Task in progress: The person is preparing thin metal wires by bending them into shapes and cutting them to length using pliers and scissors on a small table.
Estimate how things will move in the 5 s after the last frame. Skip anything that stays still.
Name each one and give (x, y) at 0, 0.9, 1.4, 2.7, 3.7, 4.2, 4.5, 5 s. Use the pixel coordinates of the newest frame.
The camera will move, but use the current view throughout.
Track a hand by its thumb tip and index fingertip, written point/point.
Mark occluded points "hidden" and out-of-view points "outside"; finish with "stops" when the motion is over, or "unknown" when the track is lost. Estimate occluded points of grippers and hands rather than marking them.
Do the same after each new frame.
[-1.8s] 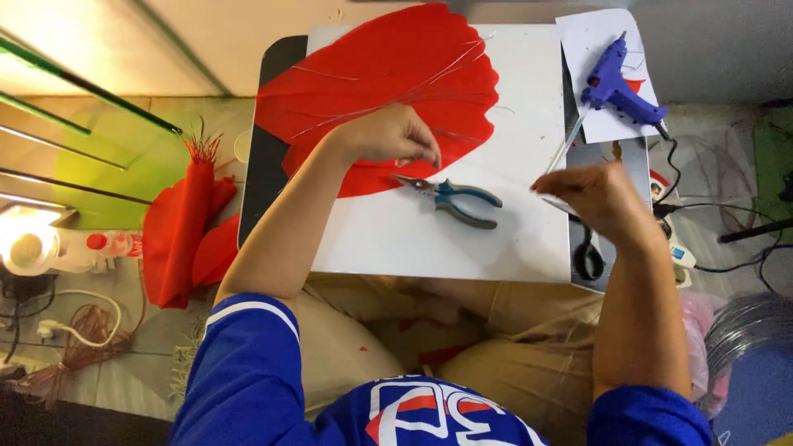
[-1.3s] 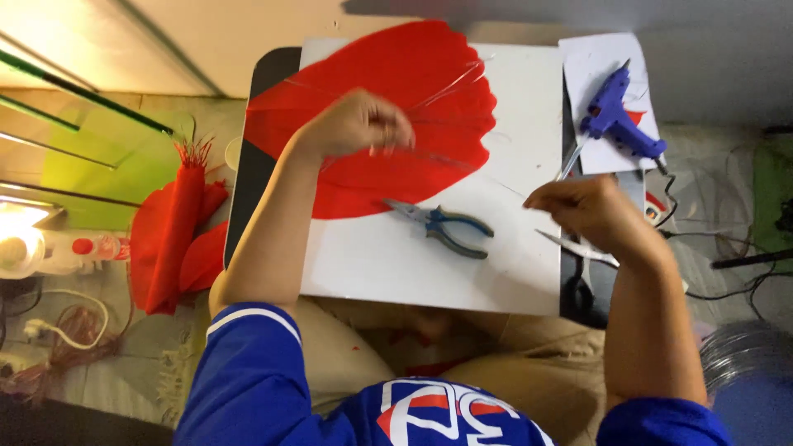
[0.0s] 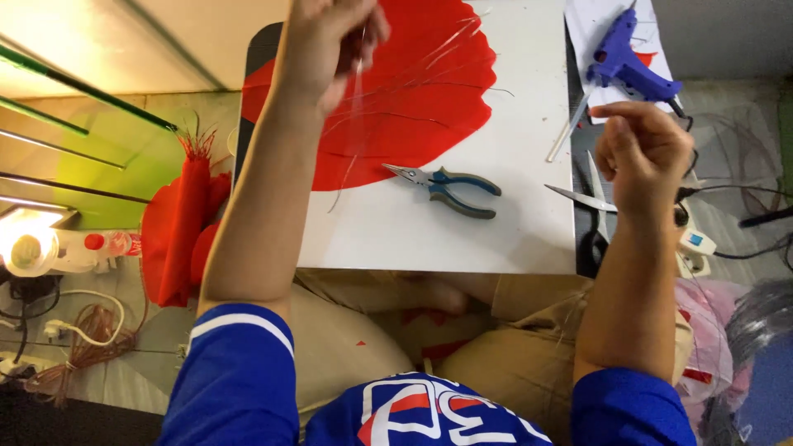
thin silver wire strands: (358, 93) (438, 54) (402, 59) (420, 92) (445, 72) (433, 84) (447, 88) (425, 69)
left hand: outside/(380, 23) (448, 65)/(443, 53) (377, 21)/(378, 0) (423, 65)/(428, 58) (444, 85)/(449, 73) (428, 78)/(436, 72) (444, 100)/(447, 99) (428, 76)/(429, 71)
right hand: (612, 119)/(600, 112) (459, 92)/(447, 100) (439, 115)/(427, 124) (441, 133)/(435, 141) outside/(445, 10) outside outside (473, 15)/(437, 60)

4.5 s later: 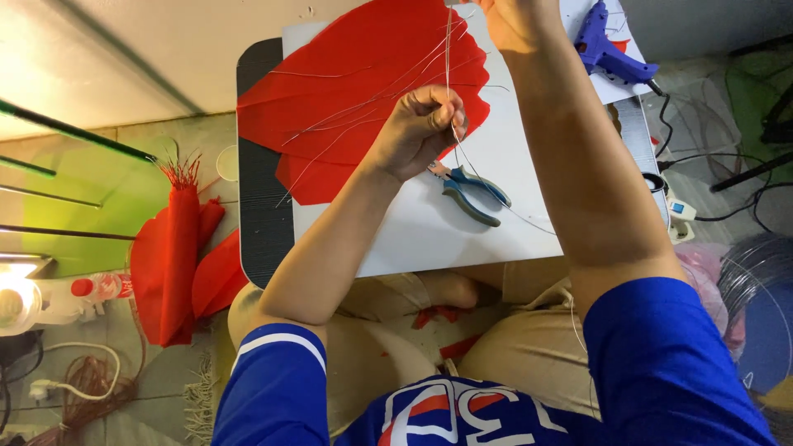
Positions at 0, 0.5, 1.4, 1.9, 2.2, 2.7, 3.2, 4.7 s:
blue-handled needle-nose pliers: (457, 183) (457, 183) (457, 183) (457, 183) (457, 183) (457, 183) (457, 183) (539, 174)
thin silver wire strands: (450, 99) (426, 83) (435, 100) (419, 88) (427, 172) (425, 167) (417, 194) (404, 187)
left hand: (448, 112)/(450, 111) (429, 89)/(430, 84) (429, 75)/(425, 69) (399, 57)/(400, 53) (436, 116)/(450, 110) (463, 156)/(465, 158) (477, 154)/(484, 158) (471, 137)/(485, 136)
right hand: outside/(425, 11) (468, 24)/(433, 71) (453, 123)/(454, 138) (479, 132)/(477, 147) (490, 154)/(486, 164) (518, 136)/(507, 150) (517, 143)/(504, 153) (568, 208)/(546, 203)

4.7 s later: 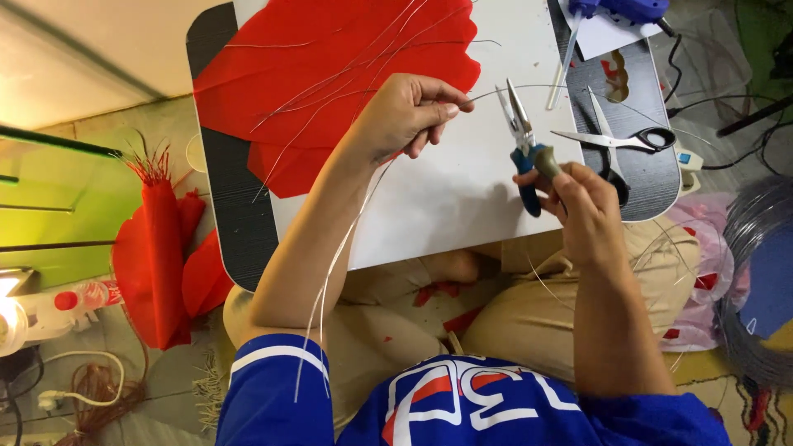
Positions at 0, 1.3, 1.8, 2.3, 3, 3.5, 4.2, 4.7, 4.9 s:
blue-handled needle-nose pliers: (528, 149) (496, 118) (496, 107) (529, 97) (473, 143) (469, 151) stops
thin silver wire strands: (382, 173) (374, 175) (362, 182) (347, 187) (345, 99) (357, 68) (372, 43) (387, 13) (385, 6)
left hand: (451, 111)/(466, 109) (452, 112)/(467, 108) (450, 101)/(466, 96) (446, 93)/(463, 84) (420, 38)/(422, 39) (446, 54)/(442, 55) (368, 36)/(370, 38) outside outside
right hand: (561, 181)/(538, 178) (506, 129)/(490, 139) (503, 112)/(488, 132) (523, 109)/(520, 114) (464, 167)/(489, 125) (488, 148)/(490, 108) (479, 133)/(477, 130) (481, 133)/(481, 136) (481, 134)/(482, 137)

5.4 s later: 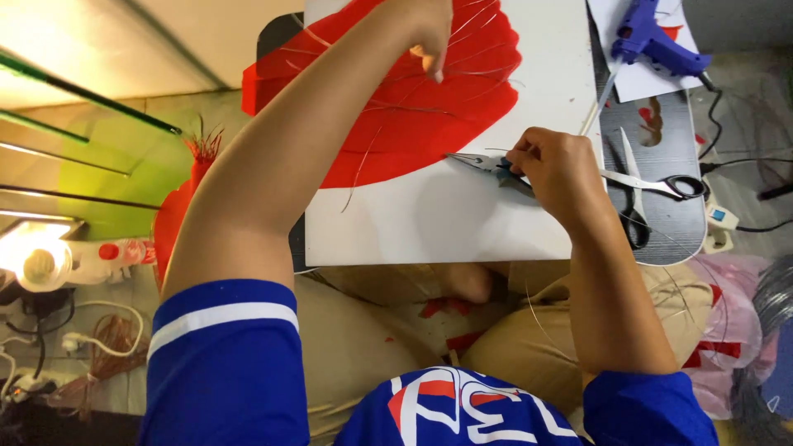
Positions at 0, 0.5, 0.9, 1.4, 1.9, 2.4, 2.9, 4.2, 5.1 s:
thin silver wire strands: (508, 151) (411, 73) (490, 120) (452, 78) (459, 130) (464, 122) (446, 136) (432, 113) (444, 112)
left hand: (436, 77)/(435, 60) outside (496, 137)/(492, 122) (435, 74)/(429, 34) (436, 77)/(427, 62) (436, 73)/(447, 57) (443, 81)/(449, 71) (389, 54)/(396, 44) (409, 56)/(415, 50)
right hand: (516, 158)/(516, 161) (587, 62)/(579, 70) (480, 50)/(476, 61) (450, 78)/(451, 86) (447, 86)/(446, 96) (446, 84)/(445, 98) (442, 87)/(441, 100) (433, 113)/(419, 125) (470, 140)/(459, 154)

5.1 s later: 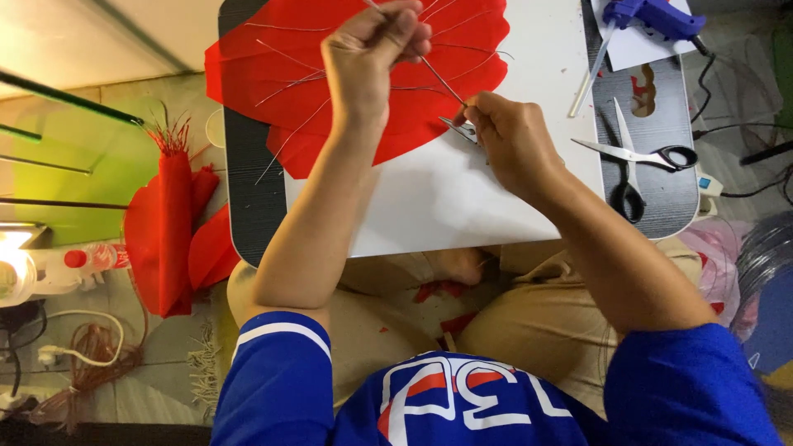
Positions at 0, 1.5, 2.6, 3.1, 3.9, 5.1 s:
blue-handled needle-nose pliers: (471, 133) (471, 133) (471, 133) (471, 133) (471, 133) (564, 173)
thin silver wire strands: (444, 82) (470, 167) (430, 174) (423, 171) (441, 167) (441, 168)
left hand: (405, 18)/(412, 11) (468, 170)/(473, 176) (496, 131)/(508, 132) (466, 134)/(498, 130) (496, 120)/(508, 124) (500, 109)/(506, 114)
right hand: (471, 112)/(460, 128) (531, 147)/(522, 158) (537, 110)/(526, 127) (538, 122)/(522, 119) (528, 102)/(531, 107) (580, 192)/(568, 201)

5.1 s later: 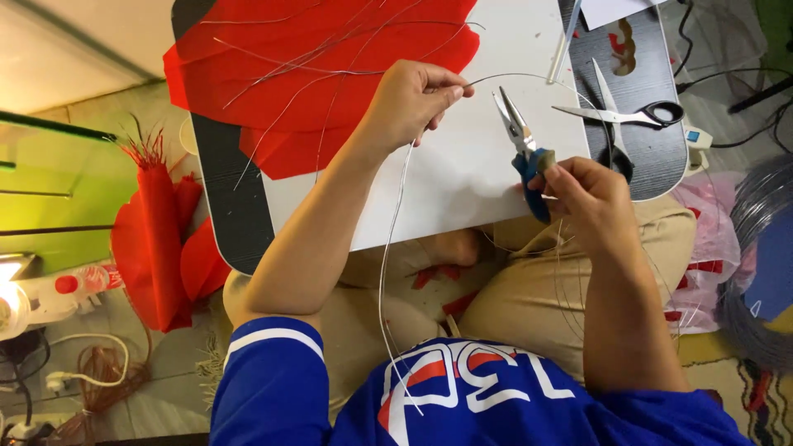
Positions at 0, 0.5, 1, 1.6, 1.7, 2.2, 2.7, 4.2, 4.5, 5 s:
blue-handled needle-nose pliers: (529, 155) (528, 137) (510, 116) (506, 115) (506, 115) (508, 109) (508, 93) (462, 137) stops
thin silver wire strands: (408, 161) (409, 166) (408, 170) (407, 169) (408, 169) (409, 166) (424, 166) (356, 145) (352, 157) (322, 158)
left hand: (460, 92)/(468, 96) (466, 98)/(473, 98) (472, 102)/(482, 105) (472, 100)/(483, 103) (472, 101)/(484, 102) (473, 101)/(485, 99) (470, 87)/(483, 85) (416, 57)/(433, 59) (415, 55)/(434, 66) (377, 21)/(406, 34)
right hand: (553, 170)/(542, 180) (556, 148)/(536, 158) (538, 128)/(520, 131) (528, 127)/(518, 136) (525, 128)/(511, 135) (502, 128)/(498, 131) (490, 109)/(512, 113) (443, 180)/(444, 127) (604, 200)/(635, 171) (647, 312)/(635, 333)

